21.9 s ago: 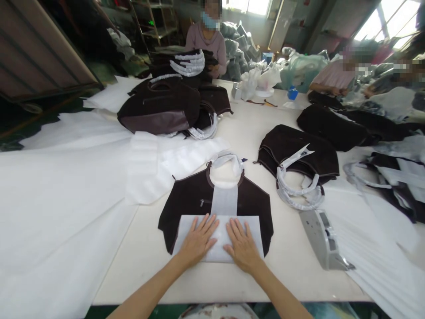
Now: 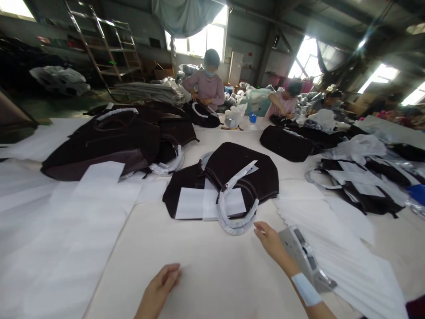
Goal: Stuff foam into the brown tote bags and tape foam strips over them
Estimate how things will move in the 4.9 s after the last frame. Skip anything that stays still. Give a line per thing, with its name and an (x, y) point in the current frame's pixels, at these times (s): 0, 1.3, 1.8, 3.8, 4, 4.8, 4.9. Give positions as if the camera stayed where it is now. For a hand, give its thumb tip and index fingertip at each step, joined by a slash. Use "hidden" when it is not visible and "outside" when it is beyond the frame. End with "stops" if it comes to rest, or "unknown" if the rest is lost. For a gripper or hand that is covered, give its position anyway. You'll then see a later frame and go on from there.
brown tote bag with wrapped handles: (242, 171) (252, 165) (238, 103) outside outside outside outside
left hand: (180, 273)/(178, 271) (227, 224)/(225, 228) (182, 205)/(196, 207) (134, 303)/(134, 303) (140, 295)/(139, 282) (126, 298)/(120, 289) outside/(116, 304)
right hand: (256, 229)/(252, 225) (270, 153)/(272, 151) (302, 71)/(314, 90) (250, 237)/(254, 229) (260, 278)/(261, 271) (260, 266)/(259, 263) (268, 278)/(267, 276)

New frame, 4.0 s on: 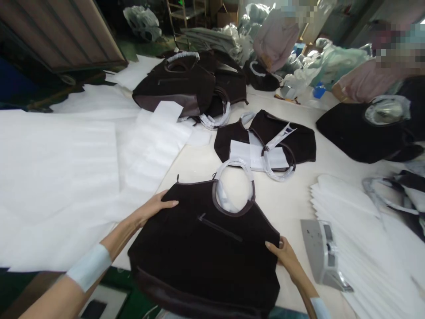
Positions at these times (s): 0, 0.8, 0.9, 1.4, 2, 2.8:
brown tote bag with wrapped handles: (207, 246) (207, 243) (206, 243) (208, 236) (217, 235) (210, 246)
left hand: (182, 201)/(181, 194) (173, 199)/(169, 193) (167, 208)/(167, 200) (172, 259)/(178, 253) (178, 237)/(176, 236) (162, 257)/(159, 245)
right hand: (268, 239)/(270, 236) (273, 231)/(271, 229) (276, 243)/(275, 241) (248, 282)/(244, 271) (227, 250)/(231, 242) (159, 243)/(169, 238)

